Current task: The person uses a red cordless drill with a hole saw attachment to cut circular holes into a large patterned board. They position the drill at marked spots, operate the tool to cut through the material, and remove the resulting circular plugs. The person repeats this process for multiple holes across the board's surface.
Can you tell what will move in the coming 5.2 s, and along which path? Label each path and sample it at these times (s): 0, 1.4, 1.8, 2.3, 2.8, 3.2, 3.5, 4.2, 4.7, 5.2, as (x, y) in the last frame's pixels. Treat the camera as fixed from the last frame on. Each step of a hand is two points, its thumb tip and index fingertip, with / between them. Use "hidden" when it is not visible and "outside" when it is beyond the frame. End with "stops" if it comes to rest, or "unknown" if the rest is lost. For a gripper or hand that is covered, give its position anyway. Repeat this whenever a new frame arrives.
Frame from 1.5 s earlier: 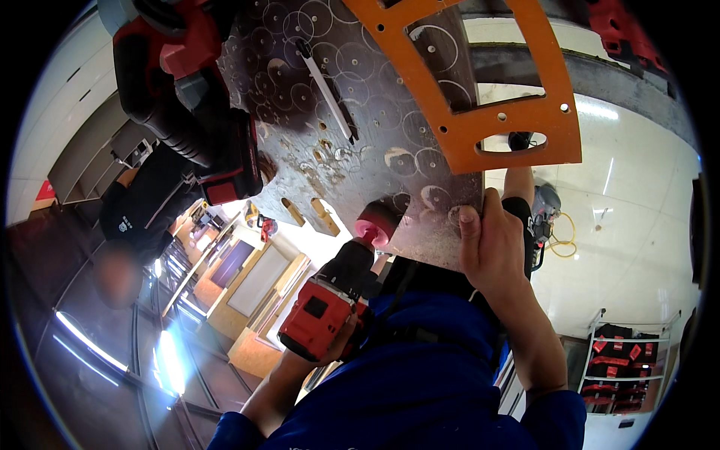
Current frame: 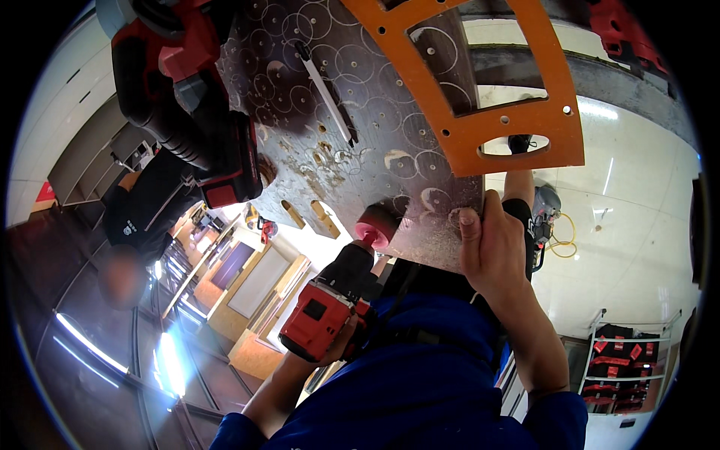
right hand: (460, 211)/(477, 211) (460, 209)/(478, 214) (461, 212)/(477, 215) (463, 211)/(479, 200) (462, 211)/(480, 190) (466, 209)/(482, 197) (467, 207)/(477, 220) stops

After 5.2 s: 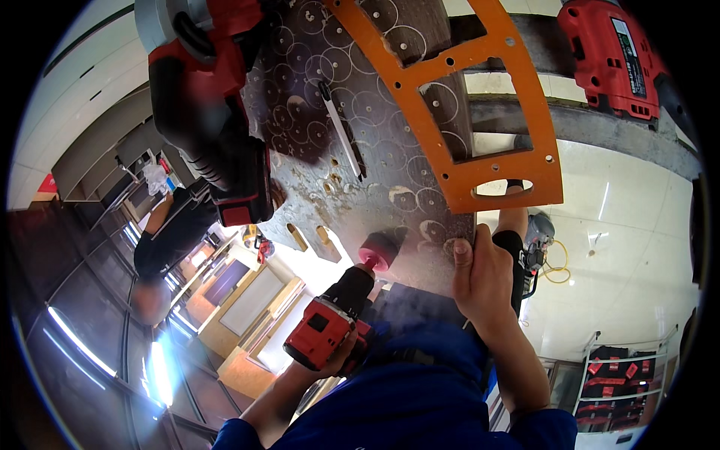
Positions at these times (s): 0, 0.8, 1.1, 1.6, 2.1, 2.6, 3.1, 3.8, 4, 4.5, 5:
left hand: (349, 331)/(349, 341) (351, 329)/(352, 341) (351, 330)/(352, 340) (349, 332)/(354, 331) (350, 333)/(351, 336) (349, 333)/(353, 330) (351, 332)/(355, 328) (352, 332)/(353, 329) (352, 334)/(354, 332) (348, 336)/(354, 311) (356, 338)/(362, 321)
right hand: (461, 238)/(469, 250) (462, 237)/(469, 251) (457, 242)/(472, 219) (463, 238)/(471, 249) (459, 239)/(471, 246) (457, 240)/(471, 247) (457, 239)/(471, 246) (458, 241)/(470, 243) (458, 242)/(470, 242) (459, 242)/(473, 254) (462, 241)/(473, 250)

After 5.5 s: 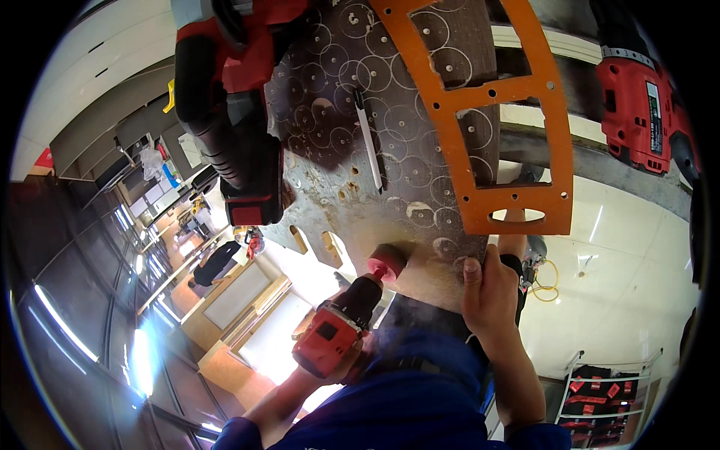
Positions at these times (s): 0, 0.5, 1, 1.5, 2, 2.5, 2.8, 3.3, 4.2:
left hand: (358, 341)/(361, 330) (362, 350)/(362, 335) (356, 348)/(354, 338) (356, 346)/(354, 342) (356, 348)/(354, 346) (358, 349)/(356, 340) (358, 347)/(359, 347) (358, 347)/(358, 347) (357, 350)/(361, 326)

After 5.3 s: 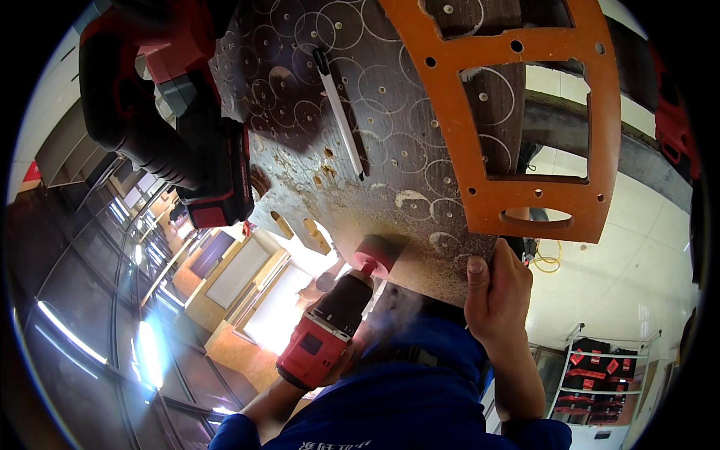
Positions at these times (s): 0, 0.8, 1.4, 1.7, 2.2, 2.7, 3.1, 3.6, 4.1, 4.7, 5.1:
red cordless drill with hole saw: (327, 333) (328, 334) (339, 335) (356, 311) (350, 303) (335, 299) (346, 292) (353, 286) (357, 278) (360, 288) (346, 309)
left hand: (345, 343)/(343, 346) (343, 342)/(348, 329) (375, 344)/(376, 313) (369, 338)/(359, 307) (368, 334)/(369, 315) (357, 323)/(347, 294) (370, 316)/(359, 292) (374, 311)/(362, 285) (379, 306)/(370, 278) (381, 320)/(373, 295) (369, 337)/(361, 301)
right hand: (471, 256)/(485, 267) (473, 255)/(485, 265) (483, 257)/(485, 246) (490, 243)/(486, 231) (481, 242)/(486, 233) (470, 240)/(480, 245) (478, 223)/(485, 226) (497, 184)/(497, 176) (502, 182)/(498, 173) (495, 221)/(489, 210) (488, 232)/(488, 228)

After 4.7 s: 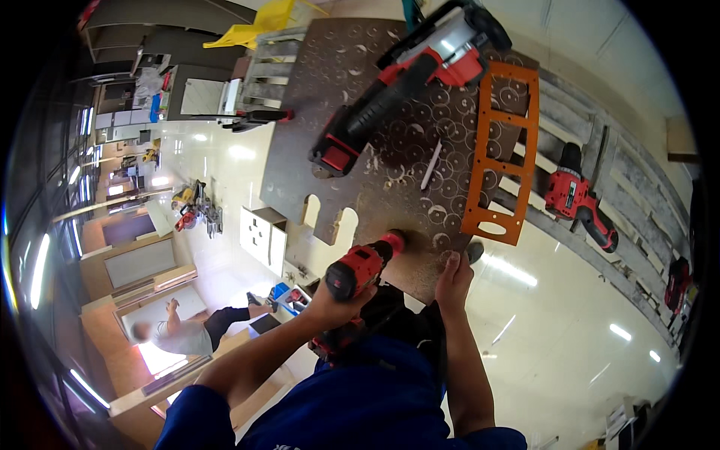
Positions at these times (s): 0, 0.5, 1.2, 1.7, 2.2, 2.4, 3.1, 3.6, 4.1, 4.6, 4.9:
red cordless drill with hole saw: (360, 267) (348, 276) (344, 285) (347, 286) (349, 288) (348, 289) (351, 290) (350, 294) stops
left hand: (368, 293)/(364, 277) (360, 300)/(359, 275) (349, 308)/(353, 280) (353, 304)/(362, 279) (356, 306)/(361, 276) (356, 305)/(360, 274) (360, 311)/(356, 262) (360, 313)/(355, 264) (356, 316)/(355, 283) (354, 314)/(353, 276) (355, 311)/(354, 275)
right hand: (451, 253)/(445, 253) (446, 259)/(441, 263) (449, 261)/(445, 261) (450, 259)/(449, 255) (448, 262)/(454, 252) (449, 262)/(447, 255) (463, 253)/(465, 242) (464, 258)/(466, 242) (463, 259)/(459, 246) stops

